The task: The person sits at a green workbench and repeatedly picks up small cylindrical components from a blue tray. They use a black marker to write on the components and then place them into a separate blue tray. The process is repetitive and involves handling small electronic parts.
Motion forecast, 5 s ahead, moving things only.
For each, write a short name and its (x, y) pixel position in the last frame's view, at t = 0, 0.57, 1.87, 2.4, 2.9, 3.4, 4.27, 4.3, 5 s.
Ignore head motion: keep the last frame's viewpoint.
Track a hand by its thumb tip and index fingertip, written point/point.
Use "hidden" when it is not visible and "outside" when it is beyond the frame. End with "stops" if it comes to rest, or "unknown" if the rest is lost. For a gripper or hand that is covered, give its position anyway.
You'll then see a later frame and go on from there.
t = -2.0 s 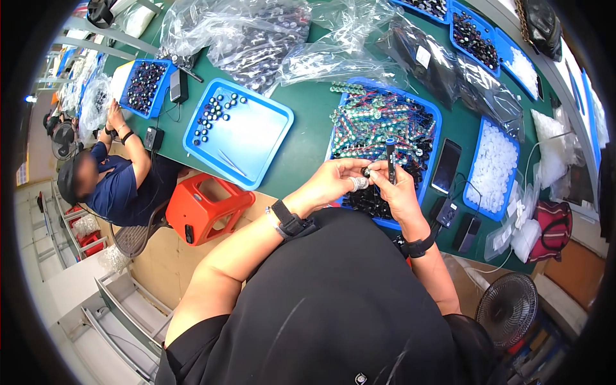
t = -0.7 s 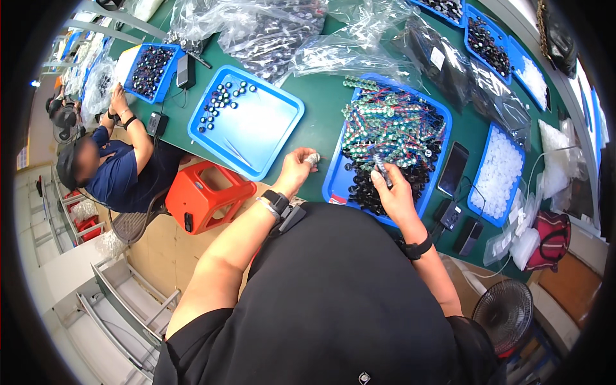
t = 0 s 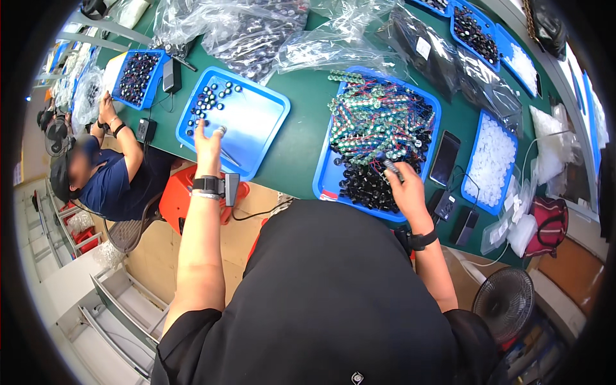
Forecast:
black marker with blue end: (394, 170) (394, 176) (413, 158) (398, 158) (392, 156) (394, 153) (402, 151) (402, 151) (410, 159)
small black cylindrical cap: hidden hidden (348, 161) (362, 163) (365, 161) (367, 157) (311, 151) (310, 149) hidden
short strip of green circuit boards: hidden (387, 177) (394, 167) (375, 168) (368, 165) (371, 161) (380, 165) (380, 165) (388, 167)
left hand: (221, 129)/(205, 120) (344, 185)/(348, 174) (349, 167)/(351, 158) (360, 171)/(364, 159) (360, 169)/(362, 153) (363, 164)/(365, 149) (312, 141)/(312, 138) (309, 140)/(310, 137) (264, 124)/(251, 106)
right hand: (390, 171)/(394, 168) (386, 184)/(395, 178) (400, 164)/(391, 155) (379, 172)/(376, 162) (373, 166)/(371, 161) (373, 162)/(373, 158) (382, 165)/(380, 163) (383, 165)/(381, 163) (396, 165)/(393, 159)

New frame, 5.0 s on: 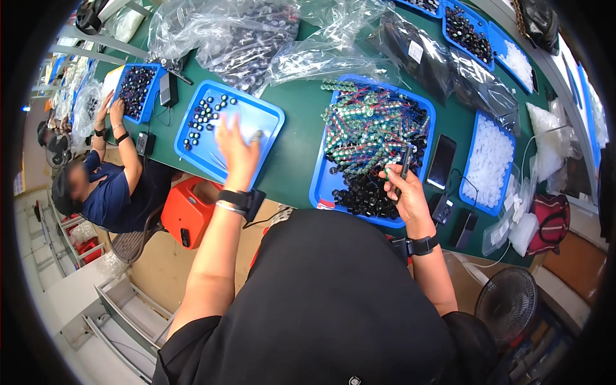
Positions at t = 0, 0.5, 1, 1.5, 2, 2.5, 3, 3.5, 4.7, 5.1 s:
black marker with blue end: (405, 166) (402, 168) (395, 167) (383, 169) (377, 171) (373, 173) (402, 163) (403, 166) hidden (391, 172)
small black cylindrical cap: hidden hidden hidden (357, 174) (357, 179) (357, 176) (320, 152) (201, 135) hidden hidden
short strip of green circuit boards: (383, 174) (380, 177) (378, 173) (363, 181) (361, 182) (361, 181) (380, 167) (385, 172) hidden (371, 176)
left hand: (258, 136)/(245, 119) (332, 200)/(335, 193) (329, 199)/(330, 192) (353, 186)/(359, 166) (350, 187)/(359, 171) (356, 178)/(357, 172) (318, 152)/(316, 147) (208, 132)/(209, 132) (338, 206)/(338, 202) (340, 189)/(343, 180)
right hand: (391, 172)/(388, 166) (388, 173)/(384, 168) (382, 175)/(378, 170) (371, 179)/(369, 175) (365, 180)/(365, 177) (362, 182)/(360, 177) (383, 167)/(382, 163) (388, 172)/(386, 168) (383, 175)/(381, 170) (376, 178)/(373, 169)

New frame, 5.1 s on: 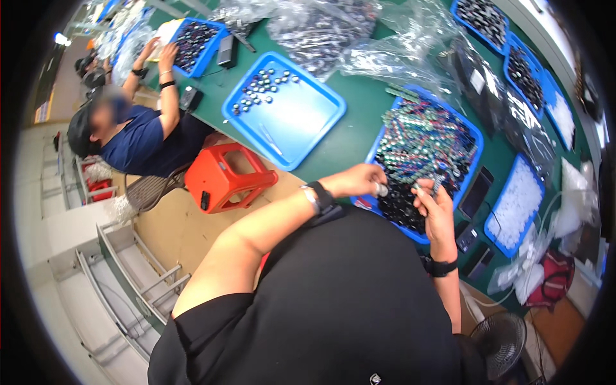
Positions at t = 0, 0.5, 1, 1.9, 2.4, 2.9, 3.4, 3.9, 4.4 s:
black marker with blue end: (435, 189) (428, 184) (430, 182) (409, 185) (407, 187) (419, 184) (414, 185) stops
small black cylindrical cap: (384, 183) (402, 181) (405, 180) (397, 186) stops
left hand: (382, 191)/(386, 184) (397, 182)/(401, 180) (395, 181)/(402, 170) (392, 194)/(399, 187) (392, 195)/(403, 187) (394, 193)/(404, 178) (394, 196)/(405, 182) (394, 195)/(401, 181) (399, 190)/(402, 189)
right hand: (421, 190)/(419, 181) (412, 188)/(410, 182) (412, 186)/(411, 179) (406, 190)/(410, 183) stops

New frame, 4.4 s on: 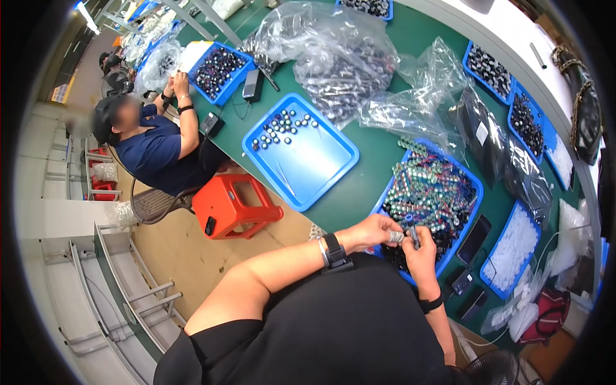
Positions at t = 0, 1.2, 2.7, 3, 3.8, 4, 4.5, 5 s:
black marker with blue end: (414, 236) (425, 229) (434, 225) (437, 228) (441, 233) (411, 229) (431, 234) (442, 234)
small black cylindrical cap: (403, 233) (387, 217) (409, 233) (409, 237) (333, 183) (305, 169) hidden hidden
left hand: (402, 237)/(404, 235) (383, 214)/(386, 212) (405, 234)/(403, 234) (403, 239)/(404, 236) (327, 179)/(331, 177) (305, 163)/(307, 161) (359, 208)/(366, 200) (381, 251)/(388, 241)
right hand: (406, 239)/(410, 235) (412, 232)/(413, 231) (414, 225)/(409, 224) (421, 224)/(415, 226) (432, 229)/(433, 226) (420, 235)/(420, 224) (439, 237)/(438, 220) (433, 232)/(437, 226)

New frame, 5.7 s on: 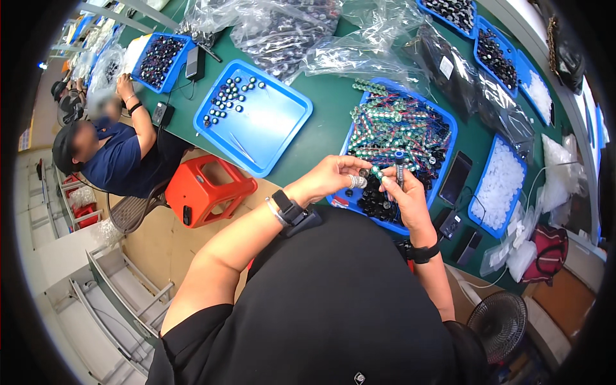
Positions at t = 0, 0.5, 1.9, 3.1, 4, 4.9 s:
black marker with blue end: (399, 173) (393, 177) (387, 171) (324, 158) (321, 154) (345, 146)
small black cylindrical cap: (367, 172) (369, 175) (320, 150) (316, 167) (320, 163) (336, 167)
left hand: (360, 182)/(369, 169) (362, 185)/(373, 169) (321, 147)/(320, 139) (313, 163)/(317, 158) (316, 168)/(317, 148) (337, 177)/(342, 159)
right hand: (385, 179)/(383, 174) (377, 183)/(377, 180) (372, 176)/(371, 170) (333, 167)/(334, 156) (329, 165)/(328, 157) (340, 164)/(340, 160)

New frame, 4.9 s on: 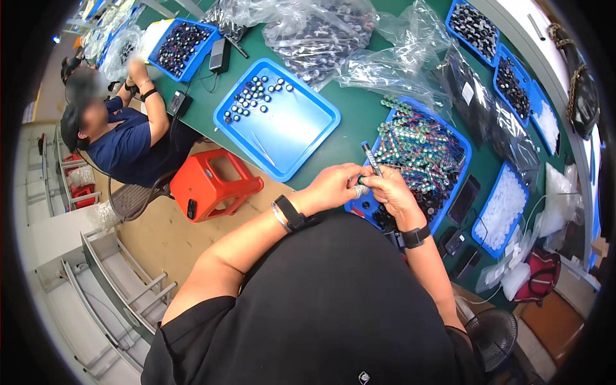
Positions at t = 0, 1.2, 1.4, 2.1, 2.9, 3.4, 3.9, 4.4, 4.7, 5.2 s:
black marker with blue end: (372, 161) (419, 179) (428, 186) (413, 176) (417, 173) (403, 178) (416, 177) (424, 190) (420, 196) (423, 190)
small black cylindrical cap: hidden hidden hidden (396, 179) (396, 179) (392, 183) (345, 162) (259, 98) hidden hidden
small black cylindrical cap: hidden hidden hidden hidden hidden hidden (366, 205) (366, 205) (366, 205) (378, 188)
strip of green circuit boards with wires: hidden (394, 171) (412, 199) (399, 185) (400, 181) (395, 186) (401, 183) (407, 195) stops
left hand: (361, 190)/(367, 174) (377, 167)/(380, 171) (365, 188)/(365, 184) (389, 186)/(394, 174) (391, 189)/(397, 171) (390, 184)/(392, 178) (345, 156)/(344, 153) (272, 106)/(261, 96) (351, 187)/(361, 176) (374, 194)/(379, 186)
right hand: (365, 178)/(365, 174) (409, 177)/(407, 176) (423, 182)/(418, 180) (404, 187)/(401, 183) (404, 183)/(404, 184) (395, 187)/(393, 184) (403, 185)/(401, 180) (410, 196)/(409, 192) stops

